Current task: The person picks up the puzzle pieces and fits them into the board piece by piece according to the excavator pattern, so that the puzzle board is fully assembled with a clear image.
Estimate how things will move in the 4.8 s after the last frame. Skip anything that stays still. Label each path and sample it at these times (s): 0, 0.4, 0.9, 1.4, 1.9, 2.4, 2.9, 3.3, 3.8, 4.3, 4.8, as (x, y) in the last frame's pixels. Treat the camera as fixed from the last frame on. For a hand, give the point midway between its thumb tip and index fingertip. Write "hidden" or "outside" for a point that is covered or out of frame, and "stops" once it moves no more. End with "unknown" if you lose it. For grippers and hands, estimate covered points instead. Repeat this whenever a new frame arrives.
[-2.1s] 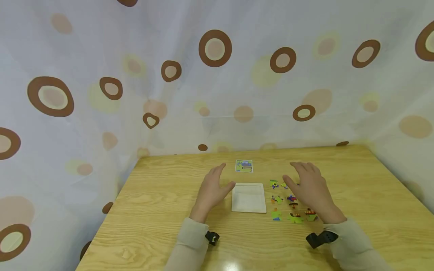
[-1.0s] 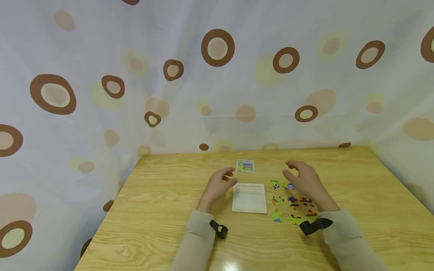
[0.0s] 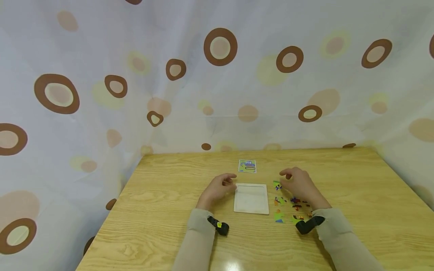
green corner puzzle piece with dark dot: (277, 186) (277, 186) (277, 186) (278, 185) (274, 183) (262, 183) (252, 186) (246, 187) (243, 189) stops
right hand: (282, 176) (282, 180) (282, 182) (282, 184) (277, 182) (267, 182) (258, 183) (252, 184) (250, 185) stops

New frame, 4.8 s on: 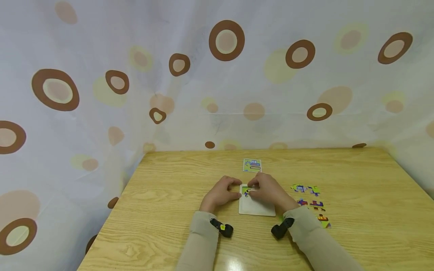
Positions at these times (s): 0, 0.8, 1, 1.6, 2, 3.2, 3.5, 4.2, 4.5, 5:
right hand: (252, 187) (252, 189) (252, 188) (254, 186) (260, 184) (289, 180) (294, 179) (300, 183) stops

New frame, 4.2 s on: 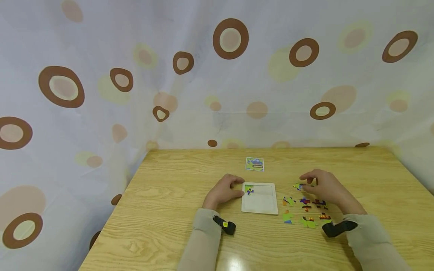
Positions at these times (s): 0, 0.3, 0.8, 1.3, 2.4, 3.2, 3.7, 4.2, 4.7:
blue and green edge puzzle piece: (300, 187) (301, 186) (301, 187) (301, 187) (288, 183) (268, 186) (261, 188) stops
right hand: (302, 181) (302, 182) (301, 184) (301, 184) (287, 183) (270, 185) (263, 186) stops

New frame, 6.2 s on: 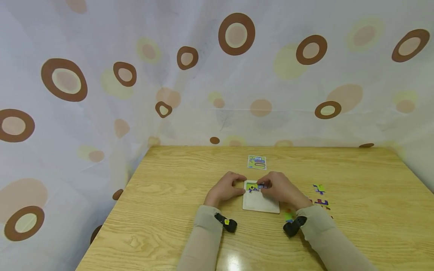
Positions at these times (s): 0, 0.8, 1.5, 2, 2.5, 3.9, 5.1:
right hand: (262, 185) (263, 185) (265, 184) (273, 181) (286, 181) (316, 185) (315, 186)

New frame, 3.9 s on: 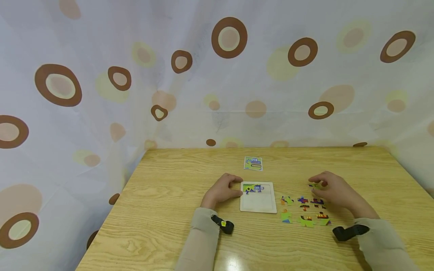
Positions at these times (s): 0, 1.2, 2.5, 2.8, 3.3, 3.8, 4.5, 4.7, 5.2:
green and purple corner puzzle piece: (315, 187) (313, 186) (281, 185) (273, 187) (268, 188) stops
right hand: (311, 184) (310, 185) (280, 185) (273, 186) (267, 187) stops

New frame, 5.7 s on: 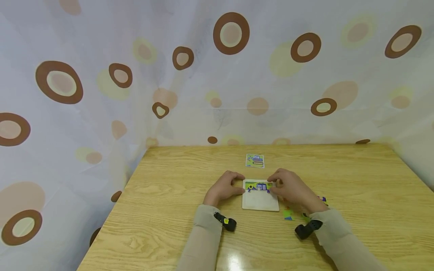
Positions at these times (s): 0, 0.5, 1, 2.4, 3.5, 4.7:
right hand: (271, 184) (278, 182) (288, 185) (289, 195) (286, 190) (285, 195)

